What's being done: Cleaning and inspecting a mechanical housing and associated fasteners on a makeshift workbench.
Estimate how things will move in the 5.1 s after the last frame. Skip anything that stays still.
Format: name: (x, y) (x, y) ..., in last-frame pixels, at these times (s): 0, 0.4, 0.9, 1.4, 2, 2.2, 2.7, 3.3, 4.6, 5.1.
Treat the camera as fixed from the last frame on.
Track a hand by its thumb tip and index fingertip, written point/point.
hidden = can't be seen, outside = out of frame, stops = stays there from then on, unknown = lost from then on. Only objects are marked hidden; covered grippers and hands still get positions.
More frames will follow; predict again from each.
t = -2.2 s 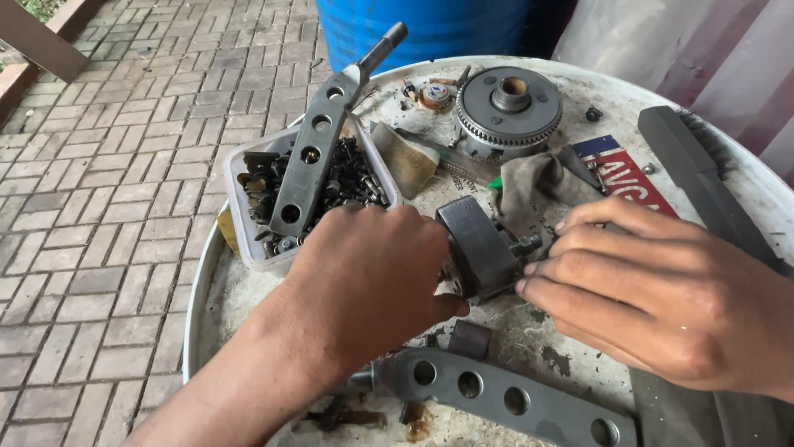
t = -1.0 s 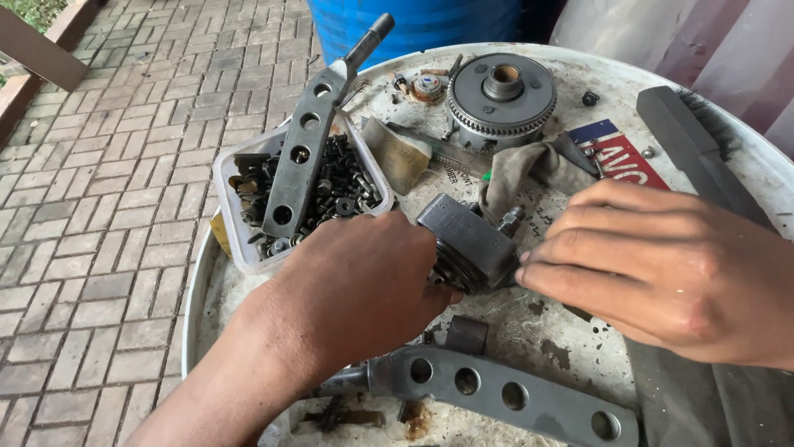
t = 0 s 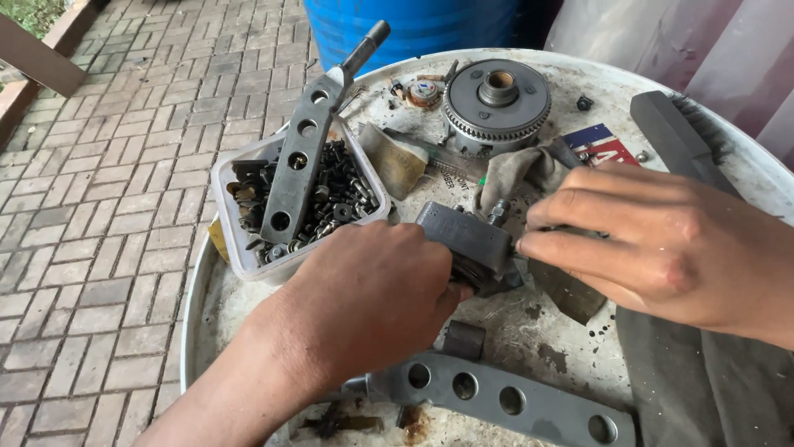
grey metal housing with shaft: (464, 245) (481, 251) (482, 251) (484, 249) (481, 248) (482, 252) (483, 244) (473, 224) (468, 216) (476, 217)
small folded grey sandpaper piece: (517, 245) (519, 245) (520, 240) (523, 232) (517, 246) (519, 245) (518, 236) (512, 221) (530, 244) (529, 242)
left hand: (468, 288)/(412, 295) (479, 292)/(477, 218) (479, 266)/(462, 247) (475, 269)/(464, 243) (477, 268)/(458, 247) (479, 262)/(460, 247) (479, 265)/(461, 247) (481, 286)/(440, 295) (440, 217)/(399, 213) (466, 196)/(428, 187)
right hand: (549, 245)/(526, 234) (541, 261)/(521, 234) (541, 271)/(521, 264) (544, 264)/(529, 252) (536, 294)/(514, 283) (539, 288)/(522, 275) (548, 280)/(518, 265) (533, 256)/(517, 234) (545, 252)/(530, 234) (548, 243)/(537, 231)

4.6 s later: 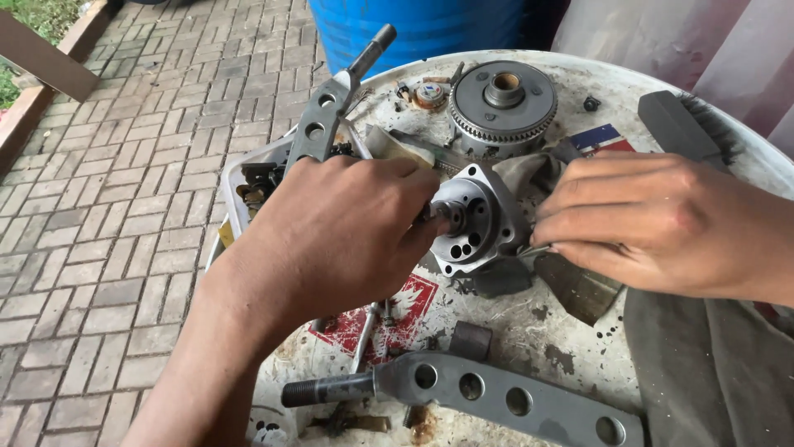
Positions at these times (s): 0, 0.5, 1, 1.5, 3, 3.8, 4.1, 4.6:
grey metal housing with shaft: (471, 221) (479, 223) (500, 226) (500, 227) (497, 226) (489, 221) stops
small folded grey sandpaper piece: (533, 248) (532, 247) (539, 251) (538, 248) (548, 216) (524, 199) stops
left hand: (444, 223)/(404, 218) (469, 201)/(432, 193) (503, 193)/(469, 187) (503, 198)/(472, 181) (492, 185)/(457, 194) (488, 186)/(448, 186) stops
right hand: (548, 256)/(532, 239) (551, 248)/(540, 236) (548, 258)/(571, 258) (549, 259)/(568, 260) (559, 215)/(571, 217) (543, 239)/(525, 235) (545, 242)/(522, 236) (544, 241)/(530, 243)

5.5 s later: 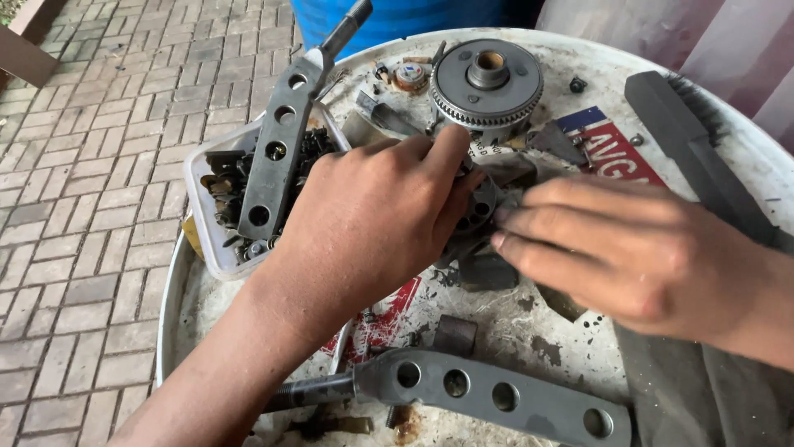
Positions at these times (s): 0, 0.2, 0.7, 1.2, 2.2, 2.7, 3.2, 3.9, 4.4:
small folded grey sandpaper piece: (506, 209) (510, 209) (510, 207) (512, 203) (504, 215) (511, 207) (558, 154) (524, 181) (500, 215)
left hand: (473, 170)/(434, 170) (474, 171)/(435, 171) (468, 175)/(436, 170) (473, 174)/(438, 172) (470, 172)/(437, 171) (470, 175)/(439, 174) (483, 180)/(468, 149) (484, 175)/(453, 156) (477, 170)/(457, 150)
right hand: (529, 238)/(508, 231) (523, 239)/(508, 234) (525, 226)/(511, 229) (525, 217)/(517, 233) (515, 237)/(508, 249) (527, 222)/(520, 227) (566, 162)/(564, 156) (538, 210)/(527, 194) (511, 244)/(502, 240)

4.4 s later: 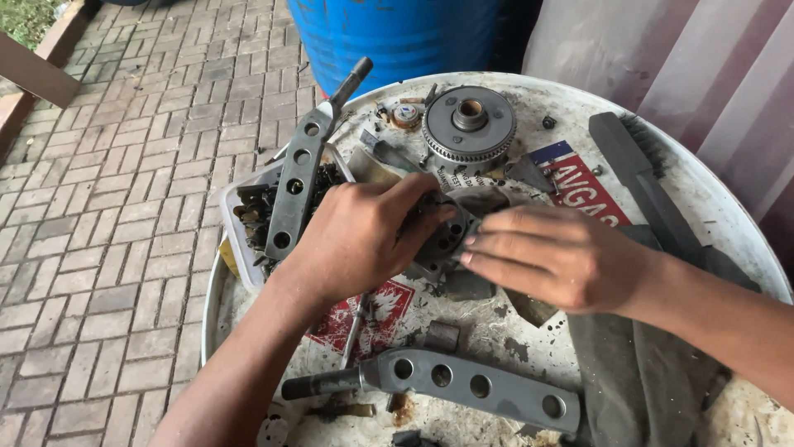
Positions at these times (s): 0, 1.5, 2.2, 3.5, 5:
grey metal housing with shaft: (440, 233) (440, 235) (438, 238) (431, 250) (435, 230)
small folded grey sandpaper piece: (465, 246) (461, 257) (461, 252) (532, 196) (449, 257)
left hand: (445, 215)/(431, 200) (444, 213)/(419, 207) (440, 214)/(420, 210) outside (425, 212)/(428, 187)
right hand: (475, 268)/(466, 266) (476, 271)/(466, 266) (479, 261)/(468, 270) (544, 188)/(537, 190) (459, 274)/(445, 273)

